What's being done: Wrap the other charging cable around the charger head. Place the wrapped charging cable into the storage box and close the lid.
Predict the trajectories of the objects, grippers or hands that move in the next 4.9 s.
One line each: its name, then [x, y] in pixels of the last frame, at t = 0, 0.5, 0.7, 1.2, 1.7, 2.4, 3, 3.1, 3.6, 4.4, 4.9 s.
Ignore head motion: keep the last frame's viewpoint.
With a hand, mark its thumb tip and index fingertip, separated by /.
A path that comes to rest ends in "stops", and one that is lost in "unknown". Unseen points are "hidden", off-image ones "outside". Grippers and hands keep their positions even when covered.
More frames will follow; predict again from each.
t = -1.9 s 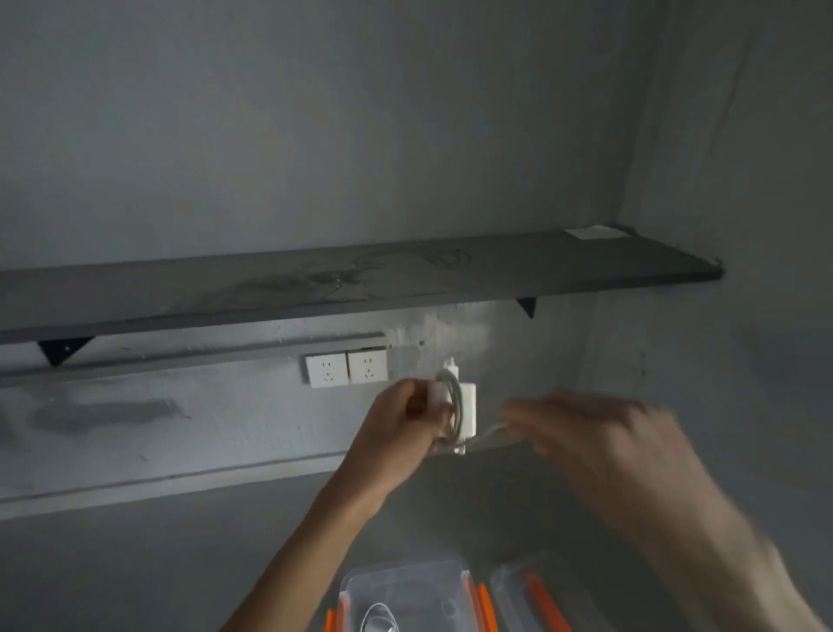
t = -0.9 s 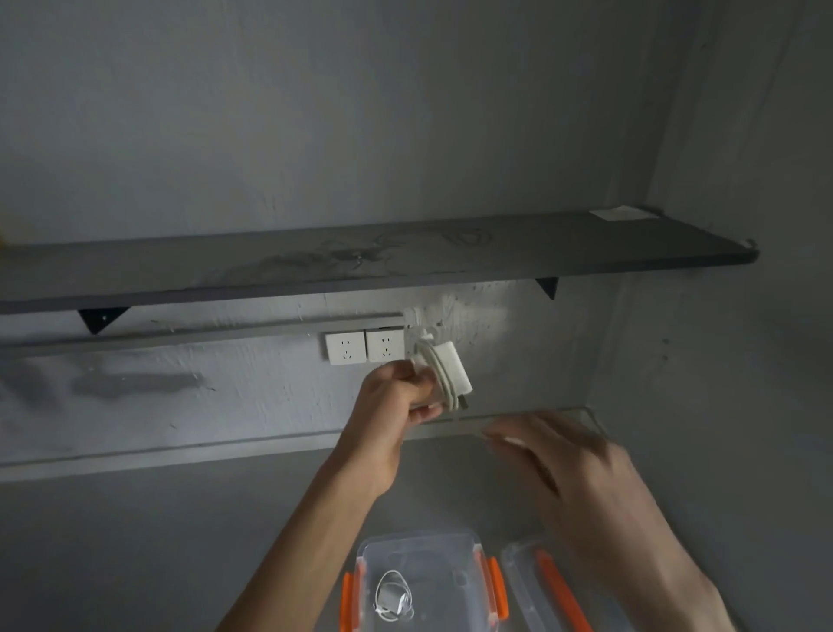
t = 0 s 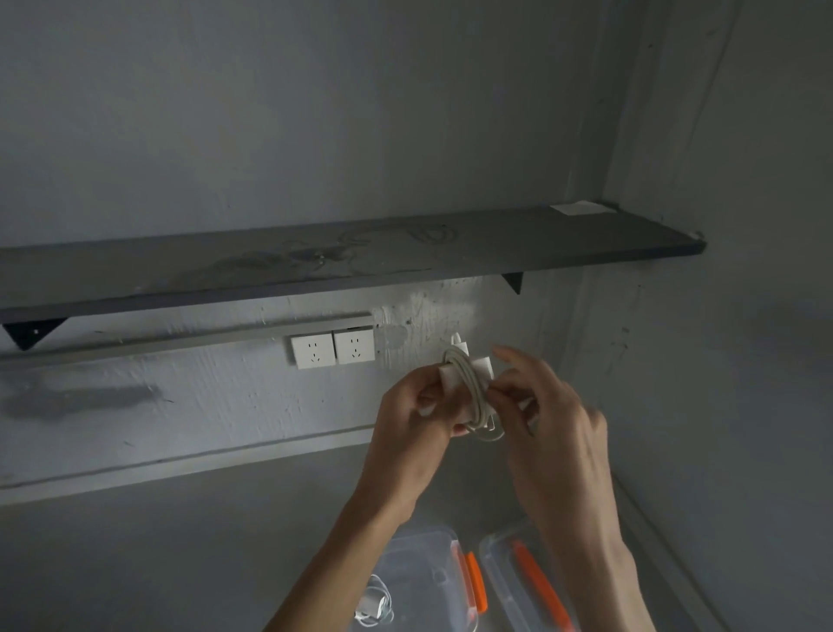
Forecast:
white charger with cable: [470, 386] [452, 397] [432, 401] [429, 413] [456, 440] [376, 501] [403, 594] [406, 585] [422, 585] stops
left hand: [466, 389]/[482, 378] [470, 396]/[469, 401] [446, 399]/[444, 411] [444, 418]/[435, 417] [446, 454]/[455, 437] [375, 527]/[378, 503] [389, 585]/[401, 594] [397, 585]/[407, 590] [417, 603]/[417, 587] [412, 586]/[412, 588] [506, 520]/[507, 520]
right hand: [490, 391]/[489, 351] [470, 394]/[453, 365] [447, 408]/[431, 380] [440, 406]/[438, 396] [452, 390]/[455, 397] [365, 507]/[362, 488] [404, 591]/[401, 562] [406, 584]/[400, 553] [455, 583]/[457, 544] [454, 579]/[458, 541] [584, 616]/[592, 620]

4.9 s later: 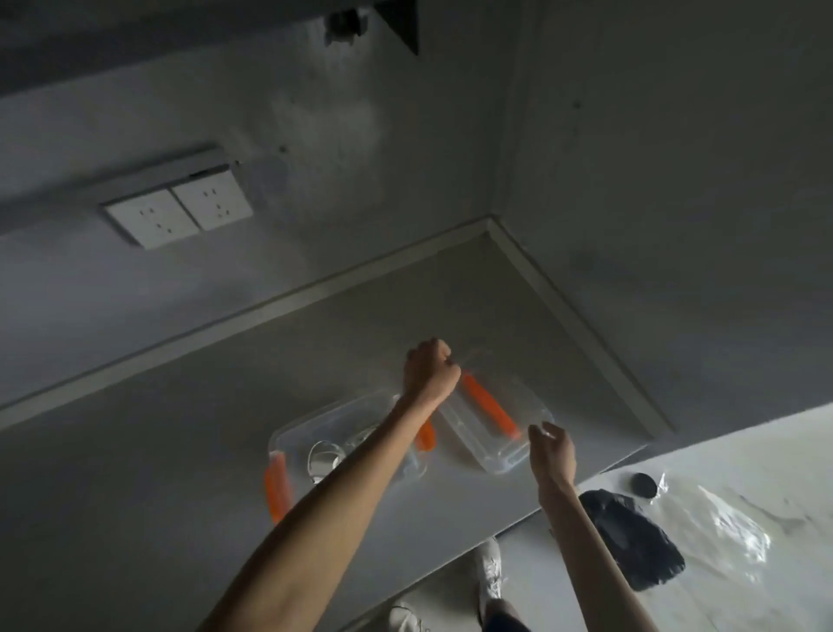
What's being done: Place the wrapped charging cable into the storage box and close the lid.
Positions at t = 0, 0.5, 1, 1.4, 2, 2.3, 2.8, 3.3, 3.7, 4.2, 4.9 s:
clear lid with orange handle: [492, 409] [490, 406] [433, 343] [331, 445] [344, 454] stops
left hand: [446, 366]/[448, 364] [477, 365]/[437, 372] [383, 330]/[357, 328] [263, 473]/[242, 483] [275, 488]/[274, 484] [282, 492]/[272, 482] [286, 484]/[276, 483] [296, 481]/[294, 490] [292, 484]/[300, 495] [287, 484]/[287, 471] [285, 488]/[277, 470]
right hand: [528, 427]/[535, 426] [532, 436]/[525, 441] [479, 352]/[490, 339] [381, 408]/[384, 385] [396, 418]/[397, 394] [400, 422]/[403, 398] [400, 411]/[404, 384] [392, 434]/[430, 404] [396, 433]/[406, 408] [401, 439]/[435, 400] [391, 435]/[406, 421]

